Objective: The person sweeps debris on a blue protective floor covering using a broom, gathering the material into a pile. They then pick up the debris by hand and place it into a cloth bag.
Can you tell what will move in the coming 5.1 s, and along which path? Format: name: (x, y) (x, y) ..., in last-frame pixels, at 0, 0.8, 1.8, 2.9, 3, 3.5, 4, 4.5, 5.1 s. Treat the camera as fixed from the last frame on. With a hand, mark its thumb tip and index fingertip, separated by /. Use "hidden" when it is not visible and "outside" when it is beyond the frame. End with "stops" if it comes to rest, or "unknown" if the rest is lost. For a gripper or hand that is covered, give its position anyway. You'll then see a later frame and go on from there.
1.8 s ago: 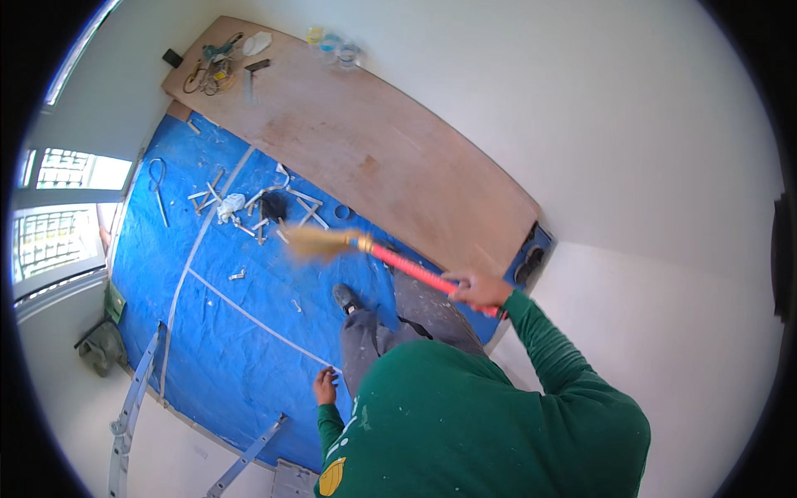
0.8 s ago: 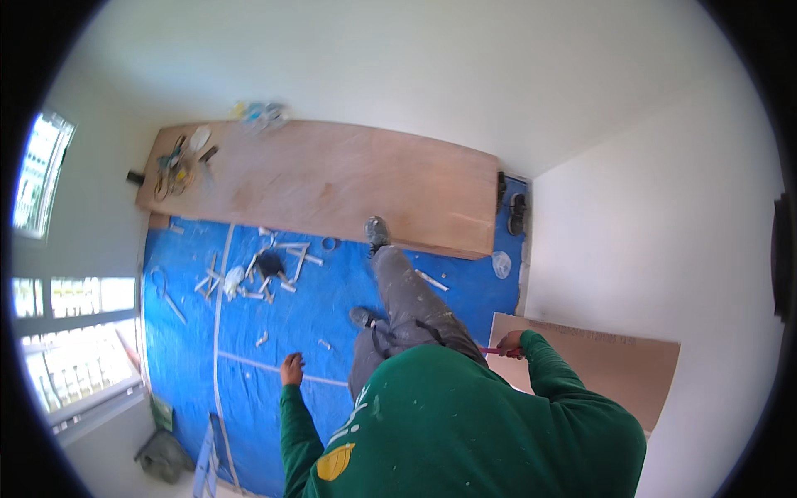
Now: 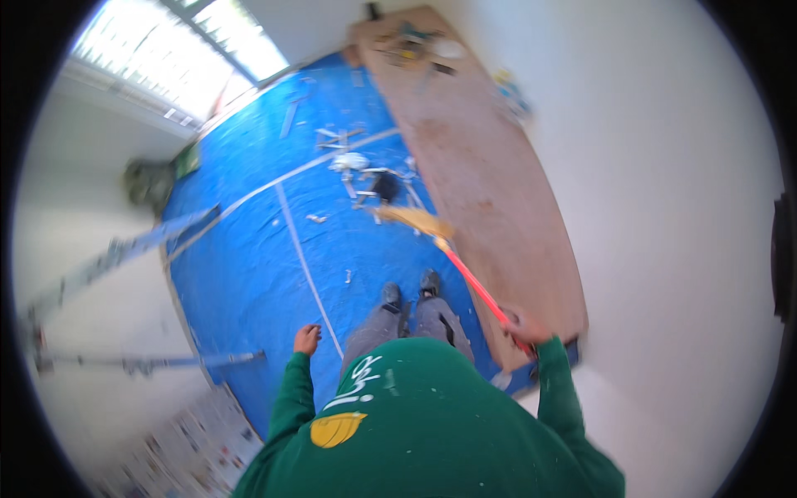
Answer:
straw broom with red handle: (451, 255) (486, 412) (491, 426) (451, 421) (448, 429) (398, 343) (364, 451) (367, 344) (395, 371)
left hand: (316, 328)/(320, 326) (314, 222)/(317, 220) (381, 315)/(376, 314) (352, 242)/(352, 243) (346, 245)/(347, 247) (278, 285)/(277, 283) (267, 296)/(267, 294) (244, 279)/(245, 278) (209, 271)/(213, 273)
right hand: (505, 332)/(500, 313) (432, 462)/(438, 461) (456, 470)/(462, 465) (394, 461)/(402, 457) (393, 463)/(400, 460) (373, 349)/(375, 348) (311, 469)/(318, 467) (337, 351)/(342, 352) (356, 413)/(366, 412)

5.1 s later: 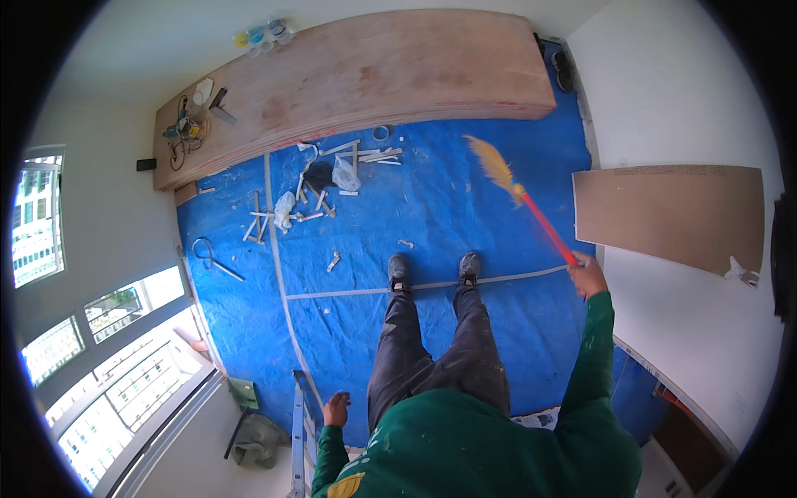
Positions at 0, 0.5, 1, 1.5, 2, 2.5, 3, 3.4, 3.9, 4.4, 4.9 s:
straw broom with red handle: (524, 199) (385, 177) (482, 234) (441, 273) (553, 372) (477, 357) (549, 406) (604, 376) (513, 414) (603, 428) (526, 398)
left hand: (343, 397)/(348, 394) (333, 416)/(338, 414) (318, 378)/(324, 377) (311, 360)/(314, 358) (339, 349)/(340, 347) (374, 342)/(368, 335) (397, 297)/(394, 293) (570, 191)/(559, 189) (581, 272)/(574, 264) (636, 330)/(632, 322) (659, 331)/(656, 325)
right hand: (566, 265)/(567, 253) (389, 206)/(393, 200) (517, 329)/(523, 311) (426, 306)/(429, 300) (515, 428)/(520, 421) (451, 375)/(453, 373) (507, 446)/(510, 440) (567, 402)/(569, 397) (492, 424)/(488, 420) (586, 419)/(585, 417) (537, 386)/(531, 383)

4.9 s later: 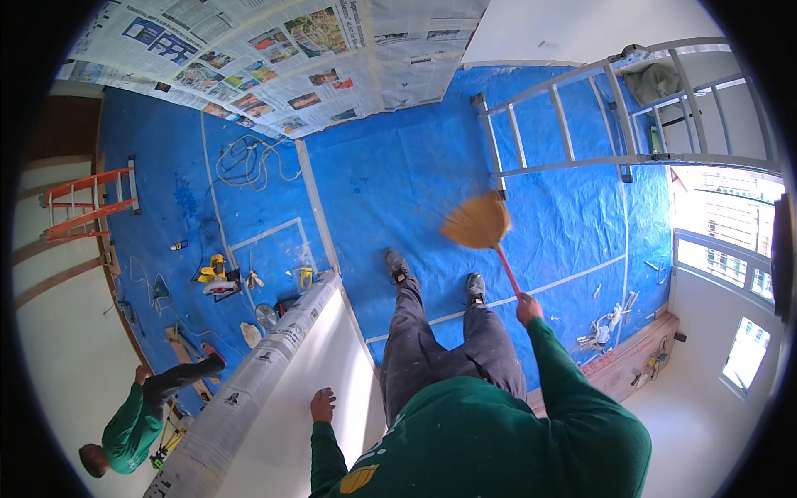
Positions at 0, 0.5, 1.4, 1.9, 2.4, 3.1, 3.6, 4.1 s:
straw broom with red handle: (499, 251) (353, 179) (468, 181) (493, 256) (590, 283) (570, 305) (629, 282) (638, 222)
aluminium folding ladder: (682, 112) (682, 112) (682, 112) (682, 112) (682, 112) (682, 112) (701, 152) (674, 125)
left hand: (324, 389)/(330, 388) (322, 375)/(329, 375) (316, 345)/(319, 346) (343, 357)/(344, 357) (388, 374)/(386, 374) (514, 298)/(503, 294) (601, 198)/(590, 186) (626, 136)/(612, 137)
right hand: (519, 302)/(517, 294) (408, 233)/(400, 219) (464, 239)/(465, 233) (493, 338)/(492, 327) (587, 306)/(584, 307) (567, 340)/(563, 338) (619, 340)/(622, 336) (647, 293)/(647, 289)

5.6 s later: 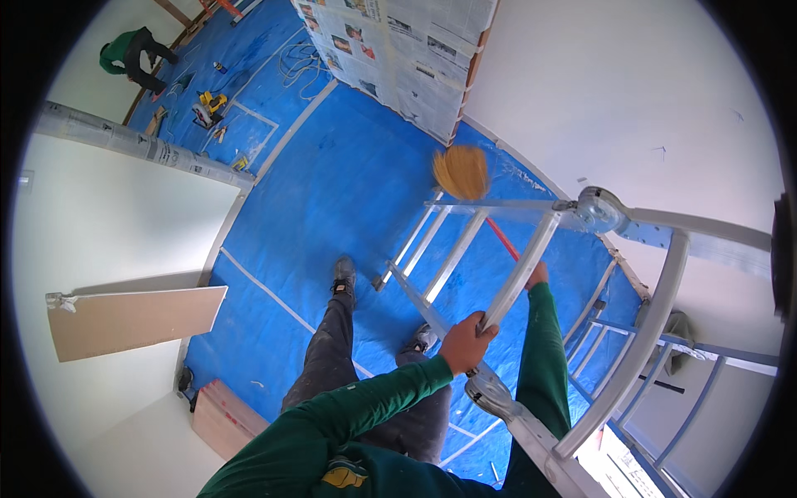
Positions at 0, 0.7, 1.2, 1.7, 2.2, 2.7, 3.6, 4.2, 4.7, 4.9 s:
straw broom with red handle: (488, 220) (477, 186) (510, 187) (527, 241) (527, 231) (528, 322) (463, 378) (361, 368) (270, 237) (223, 214)
aluminium folding ladder: (635, 336) (632, 331) (625, 338) (619, 340) (594, 349) (577, 358) (602, 334) (612, 285) stops
left hand: (496, 330)/(487, 325) (494, 337)/(485, 332) (492, 337)/(482, 330) (484, 337)/(477, 329) (476, 338)/(471, 333) (478, 337)/(472, 332) (444, 328)/(439, 314) (258, 353)/(255, 352) (225, 315)/(224, 315) (203, 268)/(199, 259)
right hand: (520, 261)/(523, 257) (521, 236)/(523, 237) (552, 256)/(553, 254) (528, 292)/(529, 286) (538, 267)/(535, 268) (516, 393)/(520, 391) (434, 439)/(450, 435) (405, 401)/(410, 388) (318, 266)/(331, 258) (243, 243)/(256, 235)

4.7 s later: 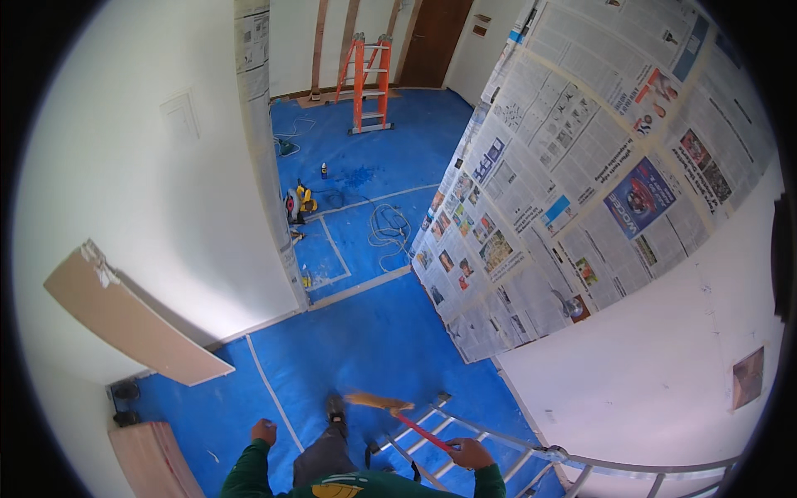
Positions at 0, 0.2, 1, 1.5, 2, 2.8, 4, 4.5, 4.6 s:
straw broom with red handle: (405, 420) (382, 392) (264, 395) (268, 371) (274, 347) (384, 351) (292, 436) outside outside
left hand: (280, 426)/(273, 423) (303, 395)/(295, 382) (275, 401)/(265, 406) (289, 353)/(285, 363) (288, 339)/(288, 346) (378, 347)/(379, 354) (384, 401)/(394, 408) (400, 383)/(410, 383) (416, 450)/(427, 451)
right hand: (448, 451)/(447, 446) (412, 427)/(412, 422) (516, 192)/(499, 197) (549, 46)/(533, 69) (440, 6)/(432, 21) (239, 16)/outside (254, 368)/(251, 365) (229, 465)/(226, 465) (236, 476)/(232, 473)

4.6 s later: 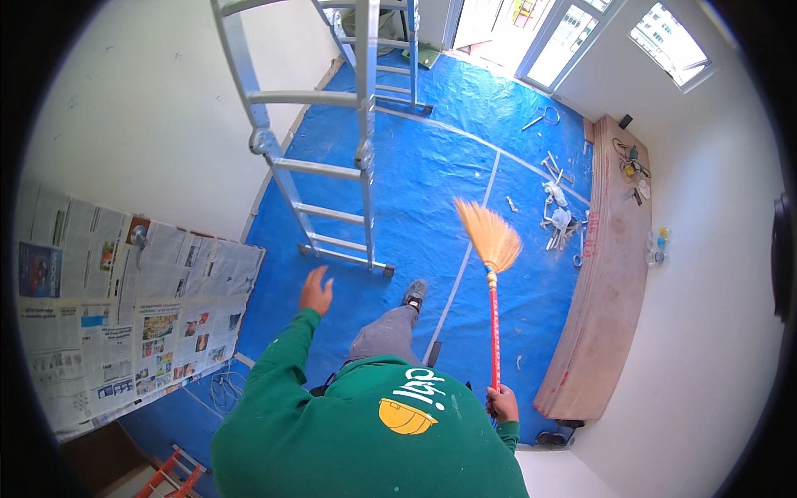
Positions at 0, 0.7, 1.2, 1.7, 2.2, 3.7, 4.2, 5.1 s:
straw broom with red handle: (493, 291) (558, 221) (562, 96) (529, 70) (539, 88) (397, 2) (359, 49) (381, 41)
aluminium folding ladder: (305, 97) (305, 97) (305, 97) (361, 11) (383, 6) (363, 18) (376, 24) (388, 33)
left hand: (331, 281)/(326, 269) (462, 131)/(458, 130) (405, 177)/(399, 180) (417, 25)/(392, 38) (416, 35)/(405, 43) (362, 55)/(359, 62) (390, 72)/(390, 82) (426, 94)/(420, 102)
right hand: (490, 387)/(490, 391) (552, 284)/(553, 290) (570, 143)/(572, 148) (557, 115)/(559, 119) (580, 120)/(582, 123) (427, 0)/(422, 4) (380, 46)/(377, 50) (396, 16)/(393, 21)

